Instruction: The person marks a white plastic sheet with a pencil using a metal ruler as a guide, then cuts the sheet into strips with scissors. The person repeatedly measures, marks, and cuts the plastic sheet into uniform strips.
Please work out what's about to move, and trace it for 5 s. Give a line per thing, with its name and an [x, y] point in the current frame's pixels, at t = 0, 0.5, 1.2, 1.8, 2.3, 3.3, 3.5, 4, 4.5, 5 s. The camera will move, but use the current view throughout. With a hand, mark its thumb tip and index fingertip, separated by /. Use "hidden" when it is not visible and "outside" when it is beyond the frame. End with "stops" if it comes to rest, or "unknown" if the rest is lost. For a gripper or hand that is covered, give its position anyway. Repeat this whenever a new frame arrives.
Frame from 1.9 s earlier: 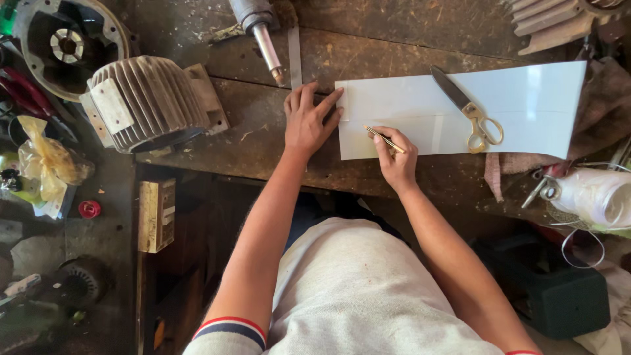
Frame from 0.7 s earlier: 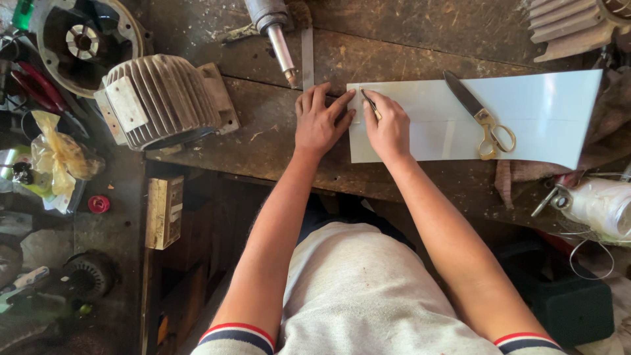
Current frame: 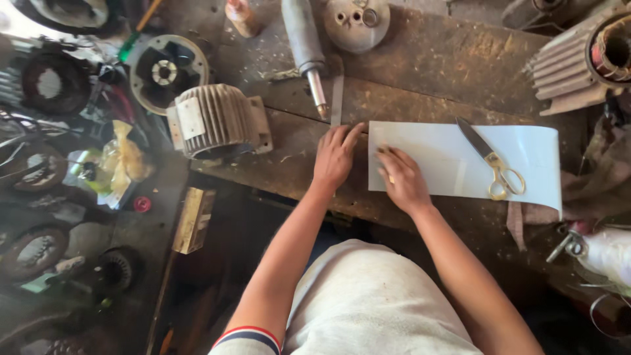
metal ruler: [336, 113] [340, 143] [370, 139] stops
pencil: [386, 168] [403, 176] [404, 162] [402, 160] [403, 162] [403, 161] [402, 162] [400, 172] [395, 183] [381, 185]
small white plastic strip: [382, 150] [406, 147] [403, 143] [402, 141] [403, 141] [403, 140] [404, 141] [402, 143] [395, 150] [387, 157]
left hand: [352, 144]/[361, 124] [347, 154]/[337, 150] [371, 164]/[374, 124] [361, 180]/[366, 121] stops
right hand: [381, 169]/[379, 154] [390, 182]/[400, 160] [369, 197]/[398, 156] [371, 193]/[397, 154] [370, 194]/[397, 154] [371, 194]/[397, 154] [371, 194]/[398, 154] [373, 196]/[400, 154] [385, 179]/[385, 162] [379, 188]/[379, 170]

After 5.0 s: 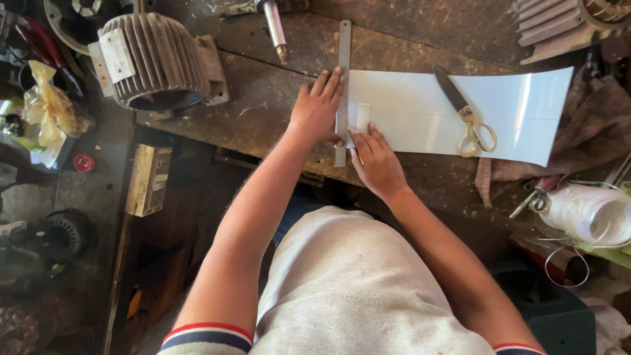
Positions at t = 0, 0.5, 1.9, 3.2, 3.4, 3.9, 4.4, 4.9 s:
metal ruler: [343, 94] [343, 93] [319, 67] stops
pencil: [356, 148] [352, 148] [367, 152] [364, 154] [364, 156] [382, 136] [380, 135] [374, 124]
small white plastic strip: [363, 117] [367, 109] [354, 150] [352, 150] [353, 149] [354, 105] [354, 90] [354, 89]
left hand: [337, 147]/[339, 79] [338, 146]/[340, 80] [320, 120]/[330, 96] [345, 159]/[349, 140] [345, 158]/[349, 140] [347, 116]/[354, 95] [346, 98]/[351, 75] [345, 97]/[350, 74]
right hand: [354, 151]/[353, 131] [350, 147]/[352, 126] [356, 165]/[359, 153] [359, 154]/[361, 140] [359, 154]/[360, 142] [380, 132]/[377, 122] [378, 132]/[376, 123] [371, 119]/[373, 108]

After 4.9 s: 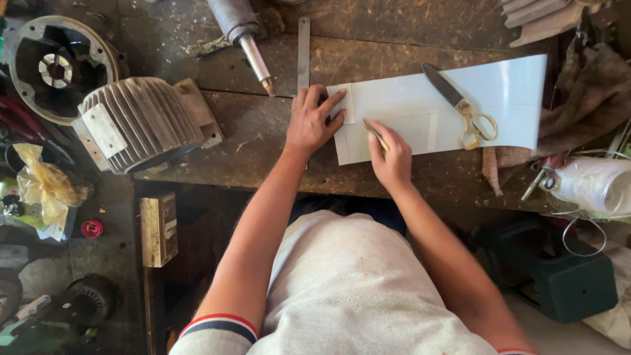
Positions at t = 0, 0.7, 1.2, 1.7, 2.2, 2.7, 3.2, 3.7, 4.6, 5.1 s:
metal ruler: [304, 79] [304, 79] [307, 72] [327, 110] [336, 121] [342, 114] [343, 111] stops
pencil: [376, 136] [358, 125] [401, 141] [385, 144] [385, 142] [385, 137] [389, 128] [388, 126] [389, 126] [385, 141]
small white plastic strip: [348, 104] [348, 101] [403, 106] [386, 109] [386, 106] [385, 101] [391, 99] stops
left hand: [341, 112]/[342, 90] [339, 110]/[343, 89] [301, 112]/[291, 96] [332, 131]/[318, 122] [346, 145]/[337, 104] [346, 152]/[332, 94] [341, 152]/[336, 91] [340, 151]/[335, 89] [344, 157]/[334, 89] [344, 158]/[335, 88]
right hand: [371, 132]/[371, 120] [352, 122]/[348, 103] [384, 147]/[398, 125] [367, 155]/[378, 131] [363, 161]/[380, 130] [356, 170]/[381, 124] [351, 173]/[382, 124] [350, 172]/[382, 123] [350, 171]/[381, 122] [378, 137]/[375, 125]

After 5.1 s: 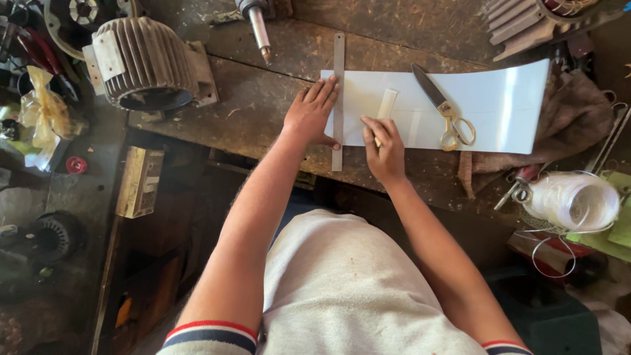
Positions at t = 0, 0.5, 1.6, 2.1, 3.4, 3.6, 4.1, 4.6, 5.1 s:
metal ruler: [338, 102] [339, 101] [338, 98] [324, 108] [320, 93] stops
pencil: [374, 136] [356, 155] [352, 142] [375, 154] [382, 159] [379, 158] [373, 157] [384, 149] [385, 145]
small white plastic strip: [387, 105] [387, 105] [387, 105] [367, 129] [350, 151] [350, 151] [351, 150] [348, 130] [354, 88]
left hand: [336, 152]/[335, 85] [335, 151]/[337, 85] [336, 149]/[336, 83] [320, 140]/[318, 91] [347, 159]/[349, 137] [346, 159]/[349, 137] [347, 157]/[350, 135] [344, 136]/[349, 113] [349, 92]/[352, 69]
right hand: [367, 131]/[366, 119] [349, 151]/[347, 142] [347, 141]/[347, 135] [372, 148]/[368, 128] [374, 152]/[372, 144] [372, 153]/[371, 146] [364, 150]/[363, 145] [379, 143]/[374, 134] [380, 140]/[378, 131]

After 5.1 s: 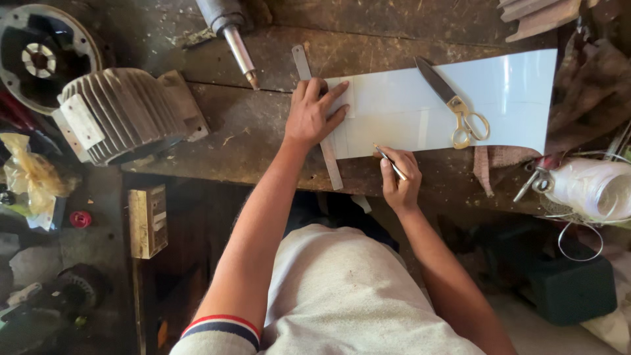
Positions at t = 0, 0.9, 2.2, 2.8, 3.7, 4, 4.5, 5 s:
metal ruler: [317, 118] [317, 118] [350, 116] [351, 115] stops
pencil: [390, 163] [362, 98] [388, 153] [388, 155] [388, 151] [388, 158] [382, 147] [381, 174]
small white plastic strip: [348, 99] [344, 93] [395, 118] stops
left hand: [344, 108]/[345, 84] [342, 104]/[342, 77] [349, 137]/[343, 92] [348, 139]/[342, 91] [351, 155]/[343, 90] stops
right hand: [384, 158]/[381, 148] [356, 99]/[356, 85] [363, 180]/[386, 137] [362, 180]/[386, 138] [361, 179]/[385, 136] [364, 178]/[387, 140] [374, 146]/[374, 137] [372, 171]/[369, 160]

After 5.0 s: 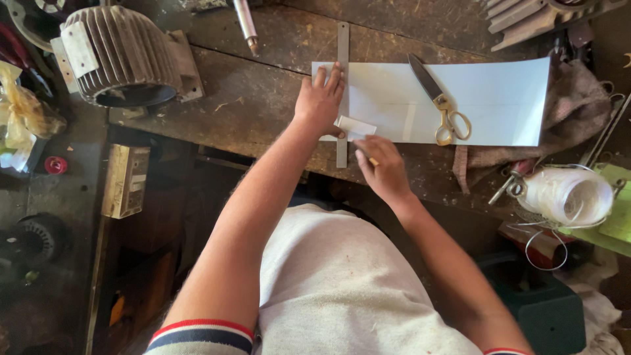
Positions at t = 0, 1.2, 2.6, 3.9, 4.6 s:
metal ruler: [343, 95] [346, 94] [373, 85] [410, 91] [425, 91]
pencil: [368, 156] [361, 113] [384, 150] [401, 162] [431, 162]
small white plastic strip: [356, 126] hidden [11, 198] [124, 198] [306, 146]
large white plastic sheet: [430, 103] [430, 103] [430, 103] [430, 103] [428, 121]
left hand: [339, 138]/[341, 74] [341, 138]/[343, 74] [68, 194]/[31, 192] [139, 193]/[144, 192] [321, 154]/[298, 140]
right hand: [359, 153]/[357, 141] [356, 101]/[357, 93] [377, 151]/[376, 142] [396, 151]/[398, 140] [429, 152]/[436, 137]

